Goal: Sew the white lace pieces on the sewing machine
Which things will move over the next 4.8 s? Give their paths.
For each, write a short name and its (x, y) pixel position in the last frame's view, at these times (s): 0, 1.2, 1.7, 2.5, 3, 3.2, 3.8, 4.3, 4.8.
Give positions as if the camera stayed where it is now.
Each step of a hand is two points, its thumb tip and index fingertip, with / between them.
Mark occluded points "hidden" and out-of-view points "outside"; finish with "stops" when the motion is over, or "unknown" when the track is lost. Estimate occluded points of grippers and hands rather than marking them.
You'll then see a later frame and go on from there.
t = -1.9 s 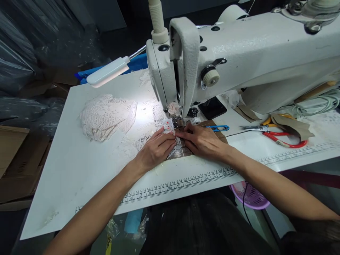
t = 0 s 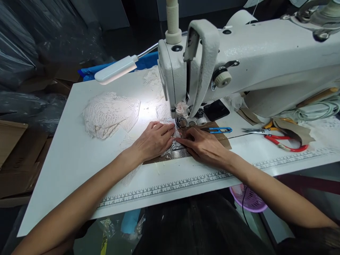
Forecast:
white lace piece: (173, 140) (173, 136) (174, 136) (173, 135) (172, 129) (173, 128) (171, 127) (171, 128) (168, 123)
blue thread snips: (219, 130) (219, 130) (219, 130) (219, 130) (219, 130) (219, 130) (219, 130) (221, 129) (206, 141)
left hand: (174, 139)/(177, 132) (174, 139)/(178, 131) (174, 138)/(177, 132) (174, 136)/(178, 131) (175, 132)/(177, 126) (175, 131)/(176, 126) (174, 134)/(177, 133) (170, 140)/(172, 142) (177, 133)/(174, 129)
right hand: (188, 145)/(177, 141) (187, 144)/(177, 139) (187, 144)/(177, 139) (187, 143)/(177, 137) (186, 138)/(177, 132) (189, 135)/(181, 128) (196, 132)/(190, 127) (214, 133)/(208, 126) (204, 143)/(201, 139)

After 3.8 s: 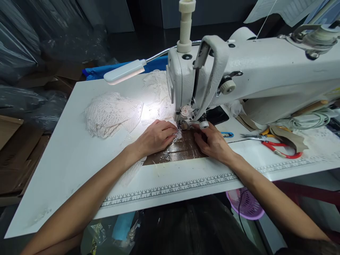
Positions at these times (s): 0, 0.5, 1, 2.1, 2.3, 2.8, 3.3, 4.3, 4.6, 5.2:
white lace piece: (173, 129) (173, 130) (170, 126) (167, 122) (166, 123) (173, 130) (173, 131) (174, 128) (173, 128) (169, 122)
blue thread snips: (225, 135) (222, 134) (206, 145) (177, 128) (178, 128) (189, 130) (201, 132) (214, 133) stops
left hand: (175, 136)/(178, 135) (172, 142)/(173, 144) (178, 135)/(176, 131) (175, 131)/(172, 119) (176, 134)/(174, 121) (174, 135)/(177, 133) (175, 132)/(177, 133) (177, 138)/(178, 139) stops
right hand: (197, 136)/(191, 131) (215, 137)/(208, 130) (205, 146)/(202, 142) (179, 128)/(183, 129) (180, 130)/(182, 131) (197, 127)/(197, 129) (193, 131)/(189, 131) (191, 134)/(183, 131) (189, 139)/(180, 135) (186, 140)/(179, 135)

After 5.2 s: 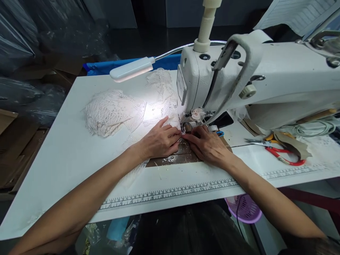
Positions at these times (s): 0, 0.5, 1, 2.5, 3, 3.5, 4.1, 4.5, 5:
white lace piece: (174, 124) (171, 119) (170, 114) (184, 124) stops
white lace piece: hidden hidden hidden hidden (138, 149) (165, 156) (172, 157) (173, 157) (172, 155)
left hand: (180, 142)/(181, 140) (180, 141)/(180, 134) (181, 140)/(179, 132) unknown
right hand: (190, 143)/(182, 137) (193, 137)/(187, 133) (198, 126)/(193, 130) (203, 113)/(208, 110) (201, 111)/(207, 111) (193, 176)/(185, 145) (184, 150)/(180, 146) (187, 147)/(187, 150) (184, 143)/(181, 139)

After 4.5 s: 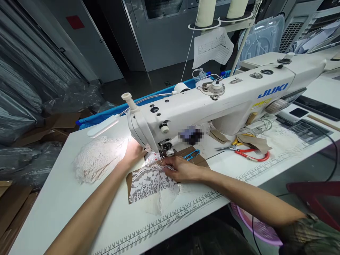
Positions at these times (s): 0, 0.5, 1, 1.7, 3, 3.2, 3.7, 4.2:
white lace piece: (152, 186) (152, 184) (153, 184) (153, 187) (151, 188) (145, 178) (149, 174) (153, 165)
right hand: (164, 172)/(166, 175) (161, 169)/(161, 166) (177, 153)/(183, 157) (163, 179)/(162, 171) (156, 179)/(163, 185) (156, 171)/(159, 175) (164, 174)/(159, 172) (169, 170)/(157, 160)

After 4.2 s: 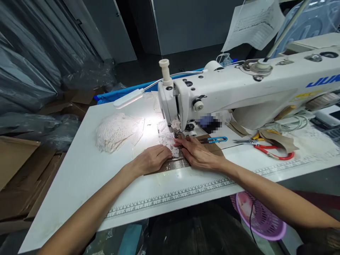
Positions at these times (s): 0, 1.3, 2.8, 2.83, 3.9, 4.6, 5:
white lace piece: (169, 144) (167, 148) (168, 148) (168, 149) (168, 147) (166, 152) (169, 153)
blue thread snips: (215, 140) (215, 140) (217, 139) (217, 140) (175, 148) (193, 141) (211, 139)
left hand: (169, 157)/(173, 159) (171, 162)/(173, 163) (174, 162)/(174, 161) (174, 162)/(174, 161) (168, 151)/(163, 138) (172, 161)/(171, 147) (166, 163)/(169, 159)
right hand: (184, 151)/(173, 140) (181, 151)/(174, 148) (209, 141)/(201, 136) (211, 142)/(203, 136) (174, 150)/(179, 151) (190, 145)/(192, 144) (185, 157)/(176, 154)

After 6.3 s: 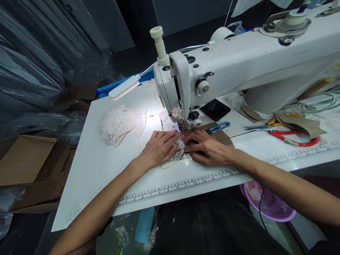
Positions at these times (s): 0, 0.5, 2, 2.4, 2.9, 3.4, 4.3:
white lace piece: (175, 147) (174, 143) (173, 139) (174, 142) (173, 147) (169, 146) (172, 147)
left hand: (179, 148)/(180, 138) (178, 158)/(181, 149) (178, 154)/(182, 153) (179, 156)/(181, 152) (177, 150)/(179, 140) (174, 135)/(176, 130) (176, 136)/(175, 134)
right hand: (192, 154)/(181, 151) (193, 149)/(179, 143) (195, 145)/(180, 143) (192, 152)/(180, 151) stops

